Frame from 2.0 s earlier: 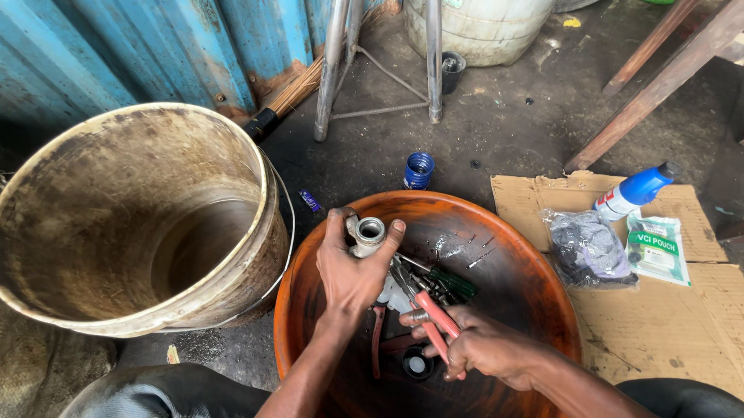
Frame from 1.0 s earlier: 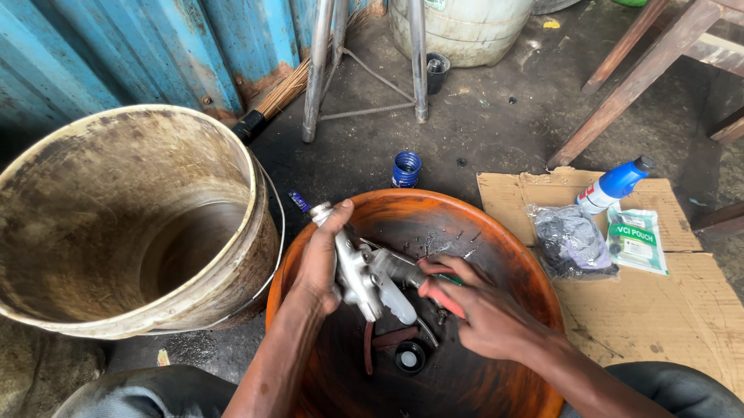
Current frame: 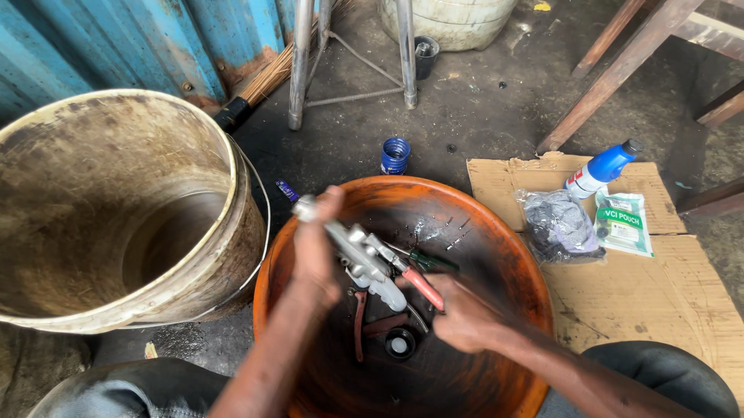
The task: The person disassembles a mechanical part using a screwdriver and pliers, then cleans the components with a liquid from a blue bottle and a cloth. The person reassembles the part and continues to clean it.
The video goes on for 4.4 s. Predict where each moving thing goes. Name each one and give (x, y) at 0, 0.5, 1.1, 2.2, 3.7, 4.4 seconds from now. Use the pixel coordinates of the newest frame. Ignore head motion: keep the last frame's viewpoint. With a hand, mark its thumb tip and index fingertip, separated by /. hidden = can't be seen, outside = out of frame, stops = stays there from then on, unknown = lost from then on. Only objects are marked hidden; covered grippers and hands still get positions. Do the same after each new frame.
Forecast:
red-handled pliers: (409, 274) (427, 250) (417, 305) (427, 269) (418, 303) (420, 278)
left hand: (336, 195)/(334, 203) (367, 203)/(364, 217) (370, 241)/(364, 206) (354, 213)/(345, 198) (367, 238)/(360, 201) (384, 251)/(374, 209)
right hand: (449, 315)/(406, 282) (473, 285)/(426, 263) (468, 331)/(414, 316) (473, 315)/(424, 282) (463, 340)/(412, 318) (461, 317)/(415, 293)

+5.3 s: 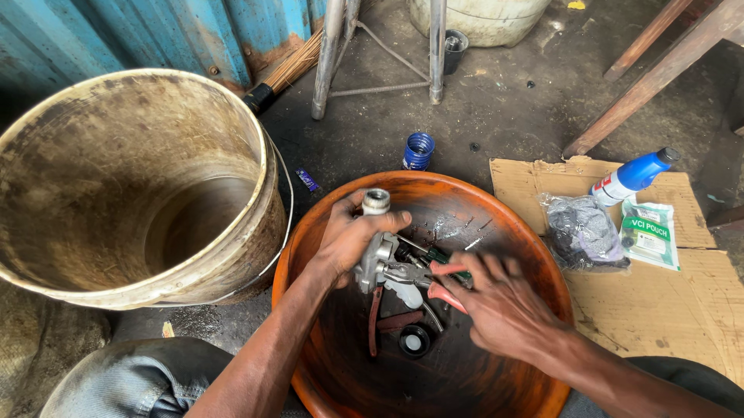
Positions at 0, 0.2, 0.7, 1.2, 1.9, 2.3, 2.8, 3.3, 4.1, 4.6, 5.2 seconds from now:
silver metal master cylinder body: (373, 243) (360, 245) (363, 234) (369, 238) (371, 236) (360, 246) (381, 247) (378, 242) (373, 252) (370, 232) (384, 230)
red-handled pliers: (430, 281) (422, 266) (449, 287) (441, 302) (434, 283) (423, 265) (456, 246) (463, 234) (444, 247) (434, 303) (434, 306)
left hand: (401, 222)/(372, 200) (386, 202)/(378, 213) (385, 215)/(382, 198) (390, 244)/(388, 200) (395, 220)/(374, 197) (382, 204)/(380, 224) (379, 216)/(397, 263) (374, 223)/(385, 256) (387, 236)/(370, 207) (389, 225)/(377, 194) (403, 239)/(394, 201)
right hand: (485, 315)/(435, 279) (453, 273)/(437, 248) (502, 323)/(441, 301) (497, 338)/(435, 312) (487, 315)/(430, 292) (445, 275)/(436, 247) (486, 273)/(456, 236) (503, 247)/(466, 226) (484, 254)/(447, 236) (495, 347)/(433, 323) (495, 343)/(427, 321)

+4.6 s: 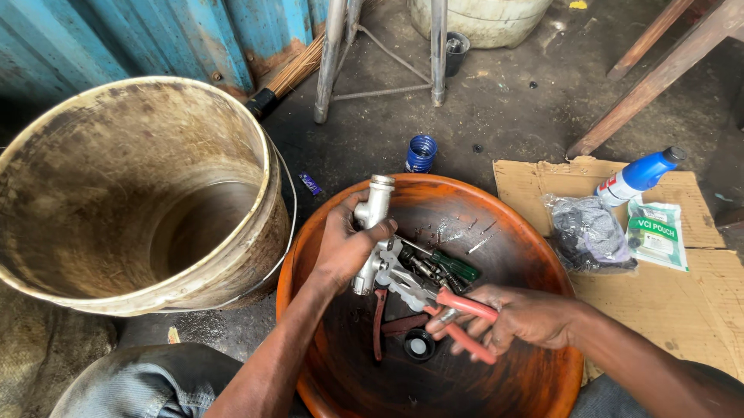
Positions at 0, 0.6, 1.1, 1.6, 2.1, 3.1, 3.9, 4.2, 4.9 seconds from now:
red-handled pliers: (437, 307) (437, 309) (436, 254) (433, 307) (434, 296) (454, 273) (441, 283) stops
left hand: (391, 228)/(378, 197) (405, 242)/(396, 204) (382, 209)/(358, 197) (396, 223)/(383, 196) (401, 226)/(383, 197) (379, 212)/(377, 205) (390, 223)/(381, 206) (393, 223)/(383, 209) (394, 223)/(391, 213)
right hand: (499, 350)/(437, 326) (500, 346)/(431, 324) (470, 264)/(448, 234) (495, 349)/(430, 323) (487, 340)/(428, 300) (519, 308)/(453, 274) (501, 319)/(442, 290) stops

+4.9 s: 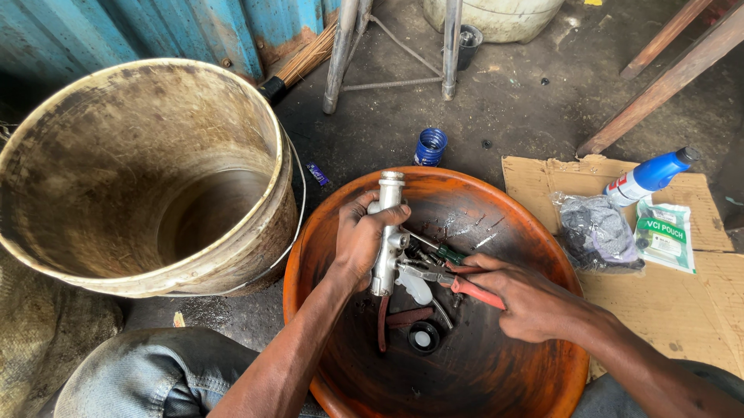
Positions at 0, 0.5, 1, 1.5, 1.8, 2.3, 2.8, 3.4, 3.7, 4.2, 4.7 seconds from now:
silver metal master cylinder body: (387, 235) (385, 233) (378, 230) (371, 228) (368, 225) (380, 222) (436, 160) (425, 178) (435, 198) (486, 198) (468, 210)
red-handled pliers: (451, 280) (450, 277) (443, 271) (470, 217) (479, 200) (489, 200) (472, 213) (467, 224) (466, 253) (468, 264) (468, 264)
left hand: (404, 214)/(401, 204) (403, 207)/(397, 199) (384, 198)/(384, 200) (377, 198)/(358, 188) (380, 196)/(368, 189) (390, 191)/(381, 182) (439, 182)/(452, 154) (406, 200)/(444, 168) (413, 210)/(446, 182) (433, 252)/(464, 234) (440, 231)/(447, 218)
right hand: (509, 312)/(453, 288) (501, 308)/(451, 285) (487, 312)/(424, 273) (498, 258)/(468, 213) (530, 243)/(483, 201) (509, 246)/(495, 196) (516, 254)/(490, 223) (502, 261)/(489, 228) (479, 270)/(482, 250) (487, 196)/(477, 192) (464, 216)/(484, 149)

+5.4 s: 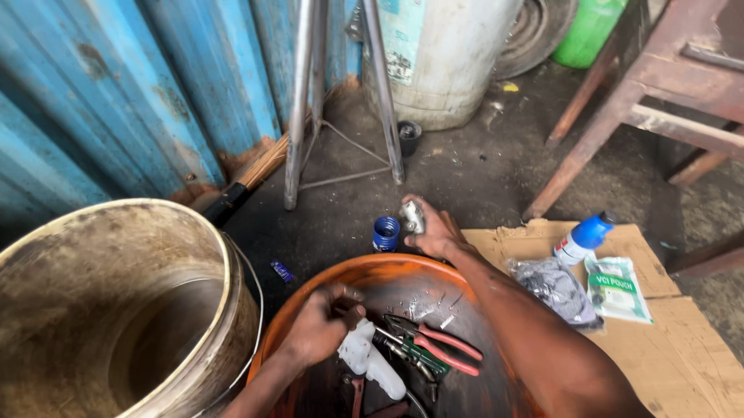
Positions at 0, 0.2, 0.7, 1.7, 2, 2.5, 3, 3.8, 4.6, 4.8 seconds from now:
silver metal master cylinder body: (414, 218) (430, 193) (422, 209) (428, 217) (435, 216) (460, 223) (442, 274) (372, 323) (346, 328) (346, 329)
red-handled pliers: (435, 341) (435, 341) (435, 341) (435, 341) (435, 341) (435, 341) (435, 341) (435, 341) (426, 349) (423, 353)
left hand: (362, 313)/(362, 305) (364, 308)/(363, 301) (362, 307)/(360, 298) (369, 314)/(366, 306) (366, 310)/(362, 300) (385, 317)/(383, 316) (373, 300)/(393, 329) (396, 341)/(376, 305) (359, 343)/(360, 284) (363, 323)/(359, 285)
right hand: (409, 235)/(412, 190) (413, 207)/(430, 165) (407, 228)/(412, 183) (418, 235)/(424, 191) (422, 235)/(429, 191) (466, 202)/(462, 204) (440, 267)/(459, 233) (402, 315)/(414, 265) (442, 377)/(443, 344) (439, 379)/(433, 353)

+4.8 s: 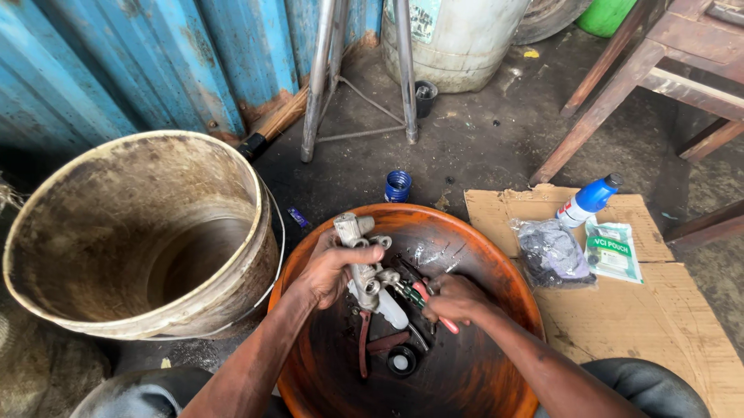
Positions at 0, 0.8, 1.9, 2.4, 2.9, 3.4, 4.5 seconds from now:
silver metal master cylinder body: (360, 260) (356, 217) (353, 263) (355, 260) (367, 262) (349, 306) (342, 281)
red-handled pliers: (425, 295) (415, 304) (424, 280) (419, 284) (426, 288) hidden (424, 284)
left hand: (377, 253)/(373, 225) (377, 211)/(366, 208) (334, 231)/(367, 242) (335, 237)/(364, 242) (348, 222)/(379, 242) (342, 260)/(333, 234) (368, 314)/(380, 304)
right hand: (438, 316)/(434, 297) (442, 333)/(440, 289) (435, 298)/(448, 255) (423, 303)/(435, 279) (430, 301)/(439, 279) (401, 318)/(400, 297) (453, 299)/(452, 289)

